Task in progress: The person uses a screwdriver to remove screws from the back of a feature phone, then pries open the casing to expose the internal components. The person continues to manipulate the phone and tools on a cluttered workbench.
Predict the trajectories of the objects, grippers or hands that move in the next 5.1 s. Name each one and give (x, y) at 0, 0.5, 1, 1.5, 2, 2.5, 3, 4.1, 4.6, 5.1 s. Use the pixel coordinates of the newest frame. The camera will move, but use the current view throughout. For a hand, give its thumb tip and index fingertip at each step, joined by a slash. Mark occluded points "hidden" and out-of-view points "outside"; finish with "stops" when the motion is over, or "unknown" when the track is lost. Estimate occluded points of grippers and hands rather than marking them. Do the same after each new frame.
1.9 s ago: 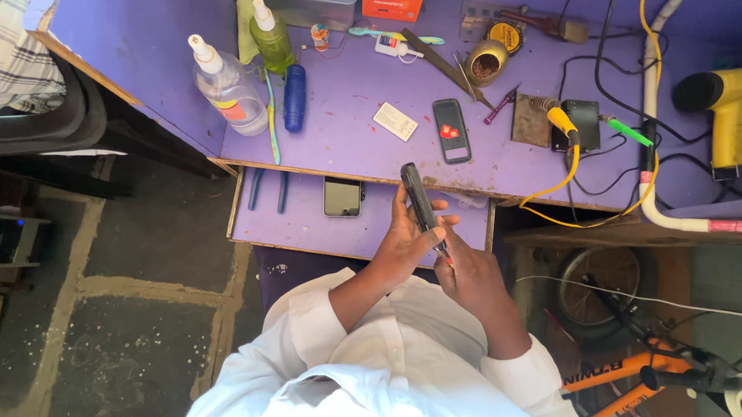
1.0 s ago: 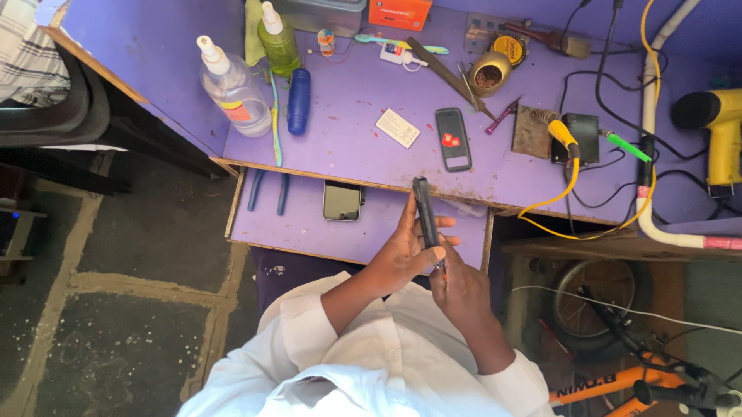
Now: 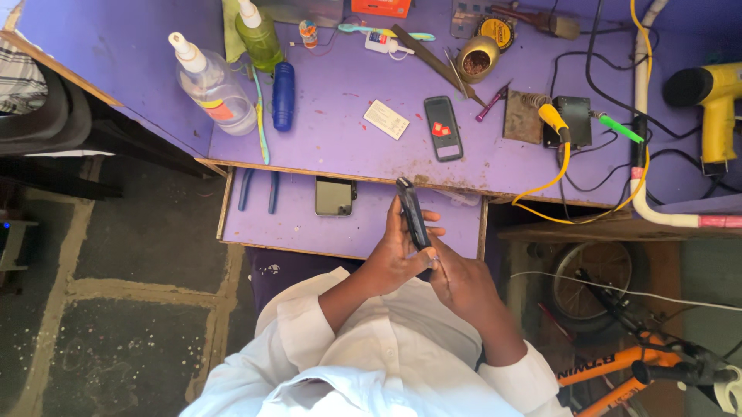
black feature phone: (414, 218) (411, 220) (408, 203) (408, 202) (408, 204) (419, 199) (426, 198) (388, 229) (382, 228) (386, 234)
red and yellow screwdriver: hidden hidden hidden hidden hidden (470, 253) (471, 255) hidden (438, 251) (432, 185)
left hand: (429, 255)/(405, 191) (431, 254)/(401, 192) (430, 240)/(408, 175) (433, 241)/(402, 174) (432, 243)/(404, 177) (446, 237)/(406, 178) (453, 247)/(408, 179) (387, 253)/(387, 214) (391, 251)/(386, 222) (397, 264)/(385, 224)
right hand: (437, 266)/(430, 233) (431, 262)/(432, 235) (430, 253)/(435, 224) (436, 247)/(434, 222) (440, 245)/(436, 229) (457, 237)/(440, 229) (465, 243)/(442, 232) (457, 241)/(436, 232) (437, 230)/(440, 211) (426, 185)/(432, 178)

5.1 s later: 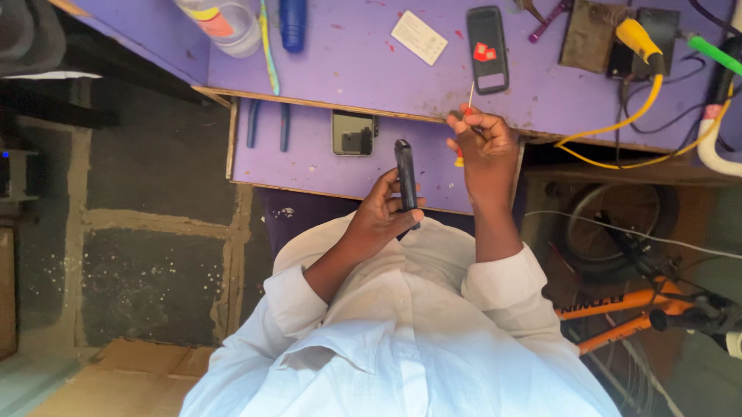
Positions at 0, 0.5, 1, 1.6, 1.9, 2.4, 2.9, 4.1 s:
black feature phone: (407, 182) (401, 166) (406, 163) (388, 168) (382, 170) (388, 172) (389, 173) (353, 165)
red and yellow screwdriver: (465, 125) (470, 161) (466, 186) (431, 194) (429, 200) (441, 200) (441, 205) (432, 202)
left hand: (418, 216)/(406, 169) (417, 197)/(386, 143) (430, 199)/(369, 127) (410, 206)/(355, 126) (407, 210)/(346, 130) (412, 219)/(343, 135) (413, 220)/(349, 126) (403, 210)/(301, 129)
right hand: (458, 125)/(466, 116) (486, 154)/(471, 139) (438, 208)/(464, 177) (417, 212)/(422, 179) (414, 208)/(422, 183) (426, 204)/(434, 183) (417, 225)/(430, 195) (441, 244)/(424, 195)

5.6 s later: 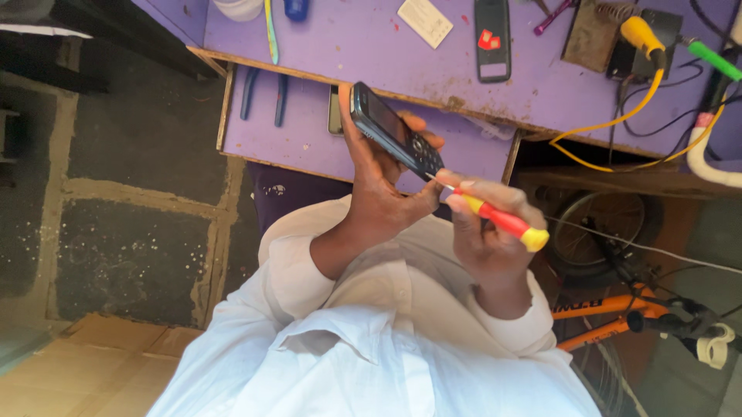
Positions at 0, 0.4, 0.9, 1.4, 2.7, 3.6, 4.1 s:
black feature phone: (395, 133) (403, 140) (416, 135) (412, 137) (412, 142) (420, 137) (419, 137)
red and yellow screwdriver: (492, 213) (494, 207) (501, 214) (492, 207) (482, 222) (490, 203) (534, 210)
left hand: (442, 186)/(349, 95) (446, 192)/(362, 98) (458, 191)/(398, 98) (459, 190)/(390, 92) (453, 191)/(405, 103) (455, 184)/(416, 104) (441, 174)/(408, 96)
right hand: (452, 198)/(470, 188) (465, 199)/(476, 187) (473, 210)/(489, 188) (467, 200)/(481, 180) (451, 216)/(468, 194) (468, 199)/(483, 177) (509, 194)/(518, 186)

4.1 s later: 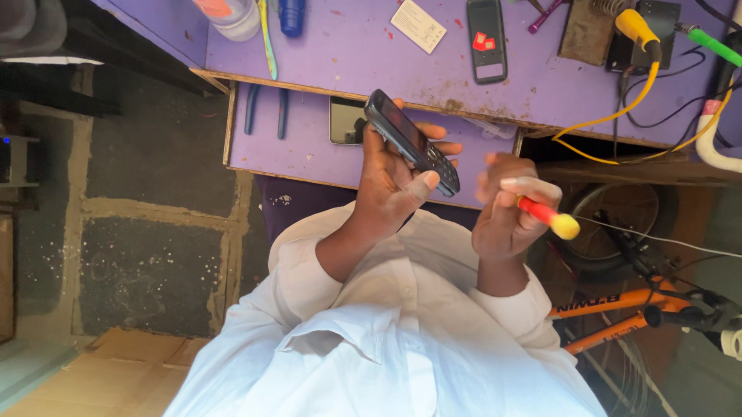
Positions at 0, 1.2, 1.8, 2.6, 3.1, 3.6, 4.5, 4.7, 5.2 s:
black feature phone: (412, 141) (414, 143) (415, 149) (410, 143) (405, 149) (411, 144) (399, 133) (424, 117) (435, 117)
red and yellow screwdriver: (531, 207) (484, 205) (507, 230) (454, 233) (489, 207) (488, 203) (489, 184) (513, 182) (504, 179)
left hand: (436, 176)/(399, 102) (443, 178)/(402, 102) (455, 187)/(400, 116) (452, 180)/(393, 111) (451, 179)/(390, 114) (450, 188)/(405, 113) (442, 169)/(394, 99) (435, 161)/(398, 80) (427, 167)/(404, 89)
right hand: (504, 192)/(514, 184) (455, 176)/(465, 165) (498, 235)/(483, 201) (429, 243)/(434, 205) (478, 217)/(463, 188) (474, 218)/(461, 191) (474, 205)/(462, 172) (516, 196)/(510, 157) (482, 180)/(574, 166)

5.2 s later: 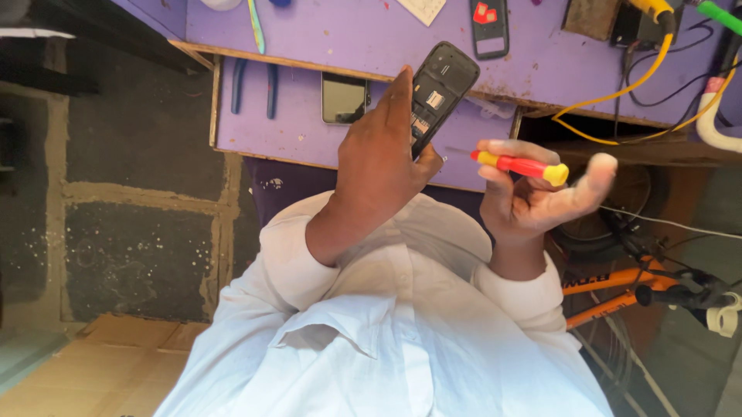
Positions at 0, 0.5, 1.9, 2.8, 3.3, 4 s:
black feature phone: (436, 97) (439, 105) (444, 122) (439, 120) (441, 124) (444, 113)
red and yellow screwdriver: (510, 164) (477, 136) (460, 147) (452, 143) (448, 149) (486, 157)
left hand: (426, 151)/(402, 66) (430, 161)/(408, 78) (440, 176)/(422, 94) (434, 172)/(413, 94) (437, 175)/(417, 96) (452, 165)/(439, 92)
right hand: (486, 166)/(586, 149) (458, 149)/(507, 120) (428, 170)/(468, 138) (426, 146)/(458, 135) (436, 147)/(451, 145) (454, 153)/(462, 116)

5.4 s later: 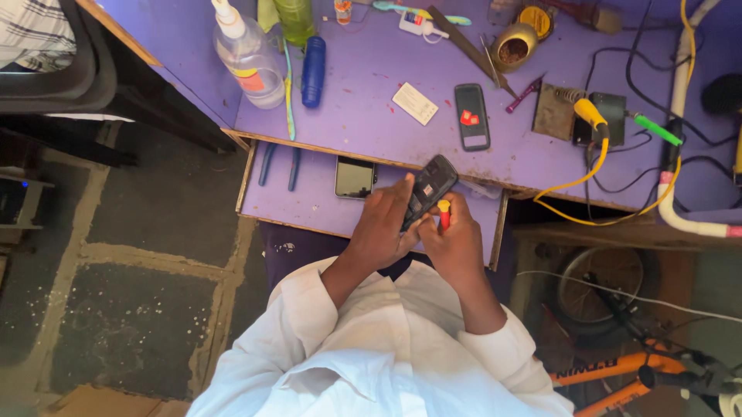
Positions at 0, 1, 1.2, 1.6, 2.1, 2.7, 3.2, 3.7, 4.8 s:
black feature phone: (424, 192) (417, 208) (409, 185) (391, 151) (391, 148) (401, 152) (400, 150) (393, 147) (385, 149)
red and yellow screwdriver: (444, 217) (441, 228) (462, 215) (471, 200) (444, 178) (420, 163) (416, 156) (407, 159) (401, 162)
left hand: (421, 226)/(406, 177) (416, 237)/(409, 186) (401, 216)/(393, 165) (375, 181)/(377, 139) (377, 181)/(378, 144) (384, 176)/(388, 145) (384, 177)/(389, 143) (384, 165)/(383, 145) (368, 172)/(370, 149)
right hand: (426, 217)/(435, 200) (422, 231)/(439, 214) (452, 218)/(452, 202) (461, 205)/(476, 187) (445, 182)/(474, 173) (421, 164)/(437, 159) (413, 158)/(428, 150) (390, 163)/(414, 158) (393, 166)/(414, 155)

